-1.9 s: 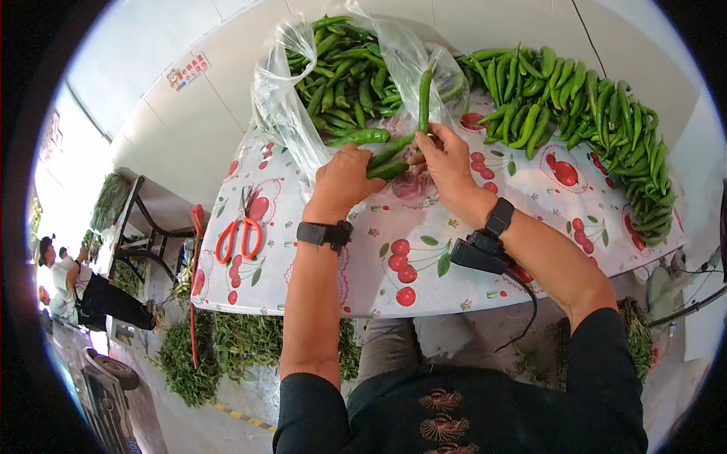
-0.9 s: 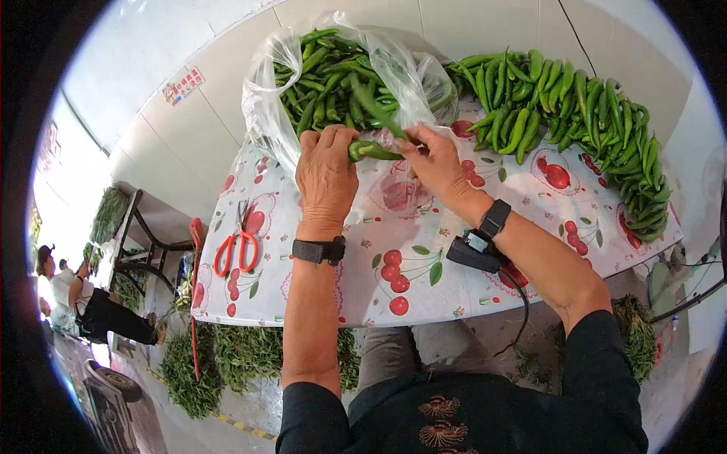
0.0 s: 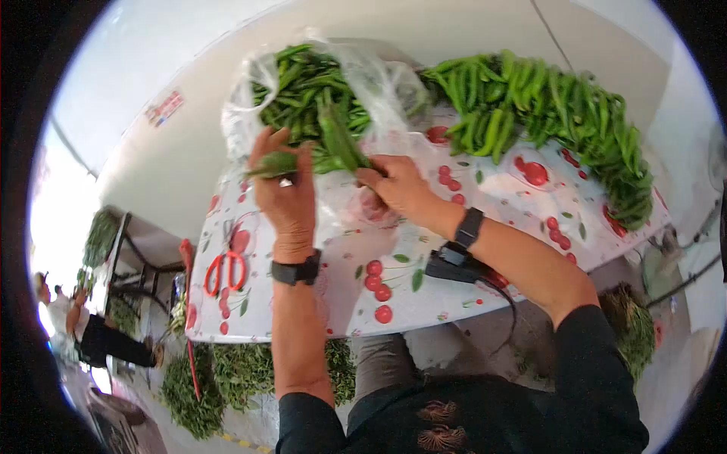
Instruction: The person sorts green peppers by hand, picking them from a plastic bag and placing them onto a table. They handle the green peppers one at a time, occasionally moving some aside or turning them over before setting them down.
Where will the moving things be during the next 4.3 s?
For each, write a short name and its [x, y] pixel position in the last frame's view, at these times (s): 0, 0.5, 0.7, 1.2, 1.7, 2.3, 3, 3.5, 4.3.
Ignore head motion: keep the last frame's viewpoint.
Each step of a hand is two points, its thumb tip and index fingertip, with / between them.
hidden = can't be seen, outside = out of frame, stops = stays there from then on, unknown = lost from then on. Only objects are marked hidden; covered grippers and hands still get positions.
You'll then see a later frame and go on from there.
slender green pepper: [344, 136] [447, 78] [487, 102] [534, 142] [533, 146] [523, 150] [517, 147] stops
long green pepper: [334, 138] [440, 73] [485, 102] [524, 143] [524, 149] [506, 142] stops
large curved green pepper: [276, 166] [320, 157] [328, 156] [334, 156] [344, 157] [346, 158] [327, 149] [349, 157] [540, 162]
left hand: [304, 147]/[273, 131] [336, 156]/[314, 145] [344, 165]/[318, 147] [351, 167]/[330, 154] [359, 171]/[339, 161] [359, 172]/[341, 159] [342, 155]/[331, 141] [359, 161]/[355, 148] [356, 164]/[355, 159]
right hand: [357, 171]/[361, 183] [431, 96]/[425, 115] [485, 124]/[478, 136] [520, 150]/[520, 156] [523, 156]/[524, 168] [526, 154]/[527, 159] [497, 146]/[498, 137] [366, 201]/[374, 205] [531, 174]/[537, 160]

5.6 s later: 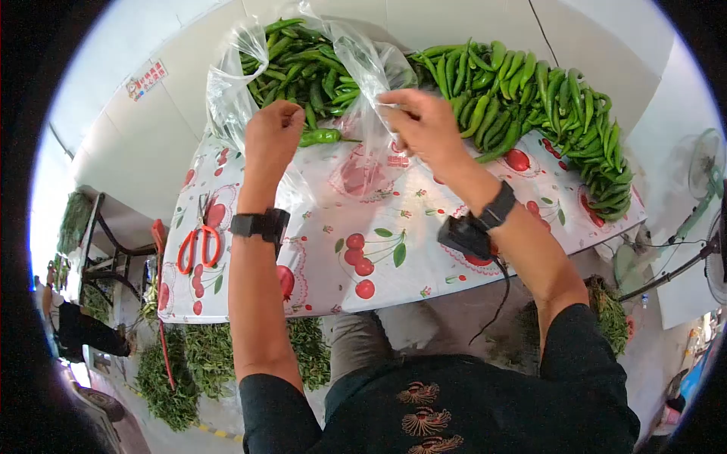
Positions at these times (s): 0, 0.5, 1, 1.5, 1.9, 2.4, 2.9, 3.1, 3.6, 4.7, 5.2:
glossy green pepper: [319, 136] [321, 144] [350, 137] [374, 155] [364, 153] [356, 148] [353, 152] [358, 148] [363, 151] [509, 158] [498, 134]
thin dark green pepper: hidden hidden [333, 154] [335, 154] [319, 114] [342, 144] [340, 145] [345, 141] [355, 133] [504, 151] [492, 128]
left hand: [296, 112]/[295, 109] [309, 152]/[312, 136] [341, 156]/[340, 134] [321, 150]/[328, 137] [318, 130]/[312, 121] [345, 147]/[347, 141] [345, 154]/[349, 148] [346, 144]/[348, 138] [357, 156]/[362, 153] [371, 164]/[371, 140] [374, 171]/[371, 149]
right hand: [388, 114]/[384, 104] [354, 156]/[351, 155] [344, 150]/[345, 156] [378, 119]/[368, 132] [360, 138]/[358, 144] [353, 139]/[347, 138] [353, 138]/[353, 123] [356, 135]/[359, 120] [353, 142]/[362, 139] [508, 132]/[510, 141] [502, 114]/[510, 117]

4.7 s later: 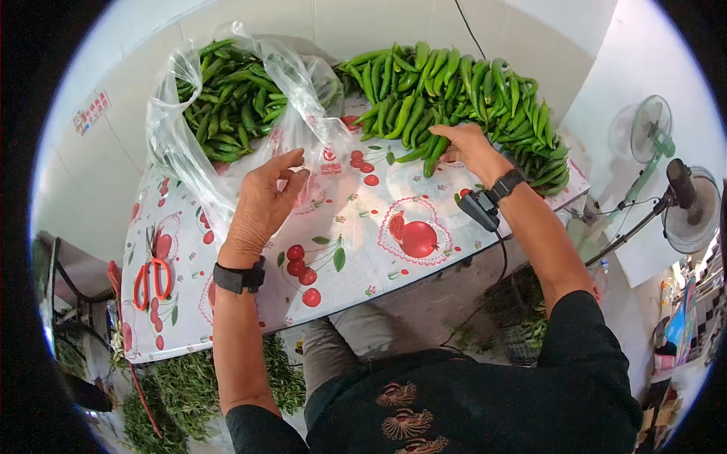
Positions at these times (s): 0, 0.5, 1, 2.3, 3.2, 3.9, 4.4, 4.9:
glossy green pepper: [437, 151] [424, 130] stops
thin dark green pepper: [432, 145] [419, 126] hidden hidden hidden hidden hidden hidden
left hand: [301, 174]/[299, 152] [304, 181]/[300, 160] [299, 178]/[297, 163] [236, 276]/[226, 286] [238, 277]/[227, 286] [233, 280]/[227, 295] stops
right hand: [434, 126]/[436, 136] [427, 111]/[436, 113] [426, 101]/[424, 104] [338, 148]/[342, 166] [341, 150]/[354, 167] [332, 158]/[342, 167] stops

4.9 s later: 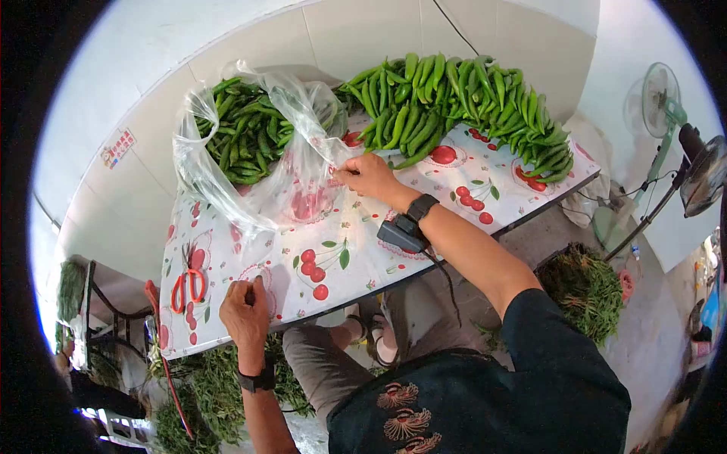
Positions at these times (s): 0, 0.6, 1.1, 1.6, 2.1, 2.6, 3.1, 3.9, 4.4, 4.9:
clear plastic bag of green peppers: [257, 138] [257, 138] [257, 138] [242, 141] [245, 138] [245, 140] [244, 142] [246, 142] stops
left hand: [257, 280]/[252, 294] [266, 247]/[263, 248] [257, 166]/[254, 162] [210, 193]/[193, 193] [210, 161]/[189, 155] [206, 157]/[194, 151] [194, 173]/[193, 169] [205, 170]/[194, 163] [207, 176]/[197, 177] [211, 178]/[201, 182]
right hand: [334, 176]/[344, 180] [299, 173]/[304, 172] [294, 206]/[294, 202] [292, 206]/[288, 199] [293, 209]/[289, 205] [293, 210]/[289, 205] [295, 209]/[288, 204] [292, 208]/[286, 204] stops

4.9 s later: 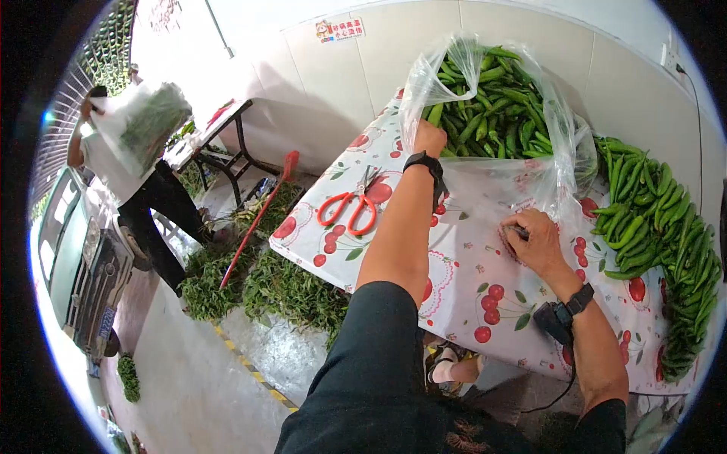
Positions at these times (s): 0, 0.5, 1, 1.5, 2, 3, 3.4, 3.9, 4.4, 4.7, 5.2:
handful of green peppers: [433, 116] [447, 97] [468, 135] [493, 149] [488, 171] hidden hidden hidden hidden hidden hidden
long pointed green pepper: hidden hidden hidden hidden hidden hidden [509, 183] [498, 178] [512, 165] [537, 199] [541, 230]
left hand: [441, 129]/[426, 124] [460, 113]/[448, 107] [488, 151]/[443, 148] [505, 164]/[482, 167] [510, 188]/[500, 179] [479, 209]/[474, 174] [498, 166]/[501, 150] [478, 177]/[486, 171] [506, 176]/[496, 167] [524, 211]/[523, 194] [497, 160]/[491, 153]
right hand: [510, 231]/[509, 228] [507, 232]/[508, 227] [517, 235]/[516, 225] [511, 236]/[510, 205] [512, 236]/[511, 226] [509, 246]/[510, 238] [501, 253]/[495, 243] [494, 248]/[501, 244] [523, 213]/[516, 209] [536, 208]/[525, 212] [559, 198]/[538, 208]

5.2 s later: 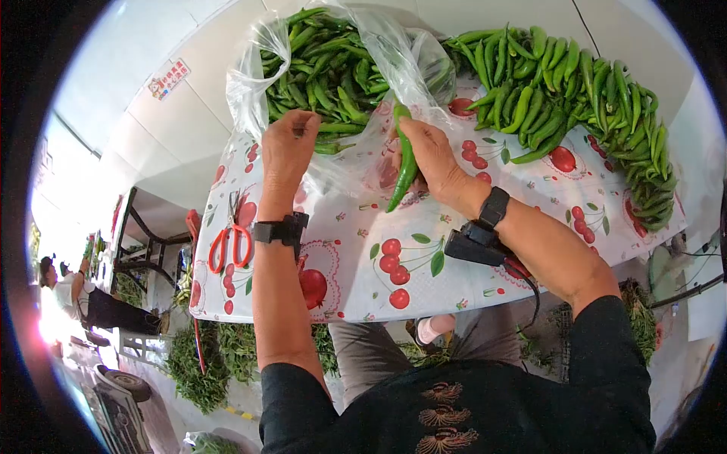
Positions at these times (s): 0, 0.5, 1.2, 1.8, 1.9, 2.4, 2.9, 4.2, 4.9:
long pointed green pepper: [407, 159] [403, 164] [395, 154] [394, 143] [395, 144] [398, 135] [411, 133] [438, 103] [558, 117]
plump green pepper: [325, 148] [325, 158] [362, 141] [374, 148] [375, 149] [380, 135] [394, 127] [427, 93] [546, 119]
left hand: [321, 119]/[316, 115] [312, 164]/[320, 145] [359, 126]/[359, 118] [371, 135]/[372, 126] [373, 138]/[374, 126] [388, 160]/[371, 109] [391, 158]/[380, 116] [395, 153]/[391, 121] [392, 157]/[394, 136]
right hand: [404, 116]/[390, 139] [393, 125]/[386, 148] [388, 129]/[384, 142] [391, 134]/[383, 128] [391, 134]/[384, 127] [388, 136]/[386, 143] [394, 128]/[392, 141] [414, 102]/[408, 111] [543, 107]/[549, 122]

